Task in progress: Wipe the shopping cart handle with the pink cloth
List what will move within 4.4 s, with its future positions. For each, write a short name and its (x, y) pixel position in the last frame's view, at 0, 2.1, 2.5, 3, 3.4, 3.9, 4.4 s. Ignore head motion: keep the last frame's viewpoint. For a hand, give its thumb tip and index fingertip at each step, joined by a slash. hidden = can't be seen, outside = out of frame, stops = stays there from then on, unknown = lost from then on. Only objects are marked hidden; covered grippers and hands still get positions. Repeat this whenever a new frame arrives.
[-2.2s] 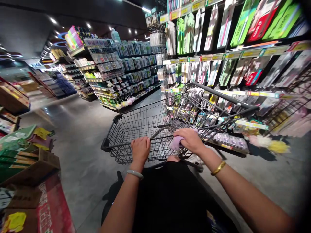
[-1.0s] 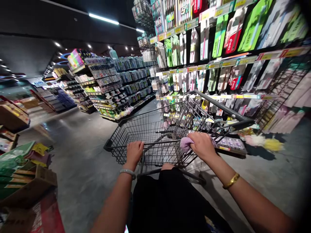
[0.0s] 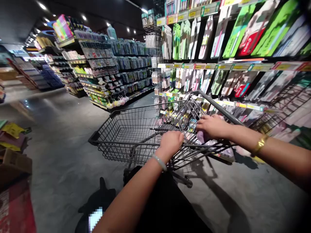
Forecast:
pink cloth: (202, 135) (219, 137) (216, 141) (210, 145) (189, 154) (202, 149) (199, 148)
gray wire shopping cart: (160, 131) (161, 131) (161, 132) (159, 132) (159, 130) (163, 133) (170, 129)
left hand: (181, 134)/(178, 139) (188, 137)/(182, 143) (188, 137)/(181, 143) (187, 135)/(182, 141) (196, 144)/(194, 128) (198, 148)/(200, 142) (193, 146)/(198, 142)
right hand: (205, 130)/(200, 130) (242, 137)/(227, 135) (230, 147)/(214, 136) (206, 150)/(194, 144) (189, 138)/(183, 132) (225, 129)/(226, 136) (225, 130)/(226, 137)

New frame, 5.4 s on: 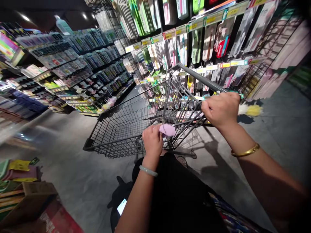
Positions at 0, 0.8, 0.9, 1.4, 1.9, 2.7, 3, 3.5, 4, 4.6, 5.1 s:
pink cloth: (167, 131) (195, 125) (197, 123) (164, 130) (161, 133) (138, 136) (172, 130) (150, 135) (177, 130) (158, 136) (143, 138)
left hand: (162, 132)/(162, 127) (187, 125)/(187, 118) (191, 124)/(191, 116) (164, 135)/(166, 135) (160, 135)/(161, 133) (134, 136)/(136, 129) (165, 128)/(165, 129) (149, 128)/(149, 127) (173, 122)/(173, 124) (160, 123)/(156, 132) (140, 129)/(141, 135)

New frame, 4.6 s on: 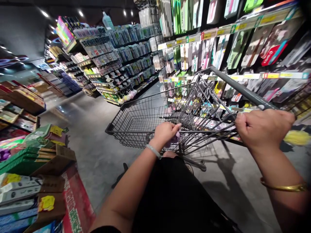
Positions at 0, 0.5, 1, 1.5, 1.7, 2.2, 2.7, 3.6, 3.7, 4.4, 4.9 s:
pink cloth: (176, 137) (160, 134) (150, 136) (143, 135) (147, 136) (132, 135) (125, 135) (144, 135) (154, 133) (139, 135) (157, 135)
gray wire shopping cart: (176, 118) (175, 121) (172, 121) (172, 121) (171, 121) (169, 120) (168, 120) (169, 121) stops
left hand: (181, 124)/(174, 132) (159, 125)/(158, 131) (146, 123)/(146, 129) (139, 123)/(139, 129) (143, 124)/(145, 131) (129, 125)/(130, 129) (122, 125)/(124, 129) (141, 135)/(144, 129) (150, 136)/(155, 131) (134, 134)/(134, 134) (161, 134)/(156, 131)
right hand: (240, 117)/(245, 126) (241, 117)/(246, 125) (210, 118)/(209, 116) (167, 129)/(178, 134) (168, 128)/(178, 133) (169, 128)/(178, 132) stops

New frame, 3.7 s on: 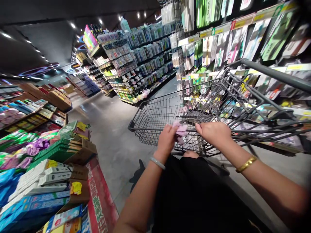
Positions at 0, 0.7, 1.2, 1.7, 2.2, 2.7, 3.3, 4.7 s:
pink cloth: (180, 131) (165, 132) (183, 132) (161, 128) (152, 126) (167, 126) (176, 125) (184, 134)
left hand: (175, 134)/(181, 128) (159, 130)/(160, 130) (188, 131)/(181, 129) (160, 122)/(160, 125) (153, 121)/(152, 127) (169, 119)/(167, 127) (175, 116)/(173, 125) (181, 121)/(176, 128)
right hand: (198, 125)/(205, 129) (197, 124)/(204, 128) (197, 124)/(203, 128) (196, 124)/(202, 129) (196, 124)/(202, 129) (196, 124)/(202, 129) (196, 124)/(202, 129) (191, 134)/(184, 129)

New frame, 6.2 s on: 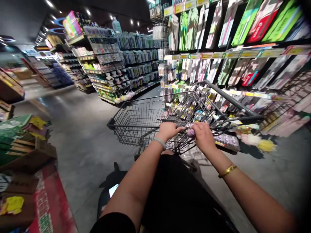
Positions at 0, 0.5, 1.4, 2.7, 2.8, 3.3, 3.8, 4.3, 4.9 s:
pink cloth: (191, 131) (194, 129) (219, 124) (216, 129) (222, 124) (194, 134) (168, 149) (167, 150) (173, 145)
gray wire shopping cart: (168, 121) (163, 121) (165, 121) (163, 118) (163, 119) (160, 118) (159, 117) (156, 116) (154, 114)
left hand: (185, 126)/(174, 131) (181, 126)/(171, 129) (180, 127)/(170, 131) (194, 133)/(191, 125) (189, 136)/(187, 127) (182, 151)/(182, 138) (163, 157)/(165, 160) (147, 163)/(151, 166) (147, 163)/(150, 167)
right hand: (197, 132)/(190, 127) (193, 130)/(188, 126) (218, 133)/(211, 126) (227, 130)/(213, 126) (230, 127)/(217, 123) (201, 133)/(191, 127) (178, 147)/(168, 143) (168, 145)/(168, 140) (174, 133)/(167, 133)

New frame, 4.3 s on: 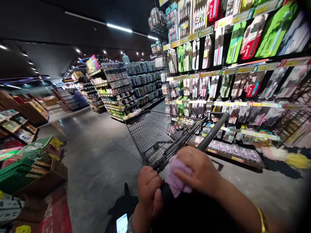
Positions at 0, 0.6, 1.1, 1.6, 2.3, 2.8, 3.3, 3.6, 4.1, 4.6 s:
pink cloth: (179, 175) (184, 168) (184, 164) (172, 161) (172, 147) (194, 136) (186, 151) (179, 160) (192, 150) (203, 140)
gray wire shopping cart: (165, 139) (163, 137) (157, 145) (149, 153) (151, 149) (152, 147) (154, 145) (156, 144) stops
left hand: (160, 190)/(164, 192) (160, 190)/(163, 193) (162, 189)/(163, 195) (158, 188)/(160, 193) (141, 194)/(147, 198) (136, 190)/(141, 198) (159, 176)/(157, 181) (156, 176)/(152, 185) (150, 176)/(146, 186) (141, 176)/(138, 187)
right hand: (179, 169)/(178, 163) (184, 155)/(177, 155) (178, 166)/(175, 161) (168, 158)/(165, 151) (173, 151)/(169, 153) (194, 134)/(191, 134) (190, 160)/(181, 157) (185, 170)/(177, 170) (197, 161)/(189, 158) (205, 151)/(200, 145)

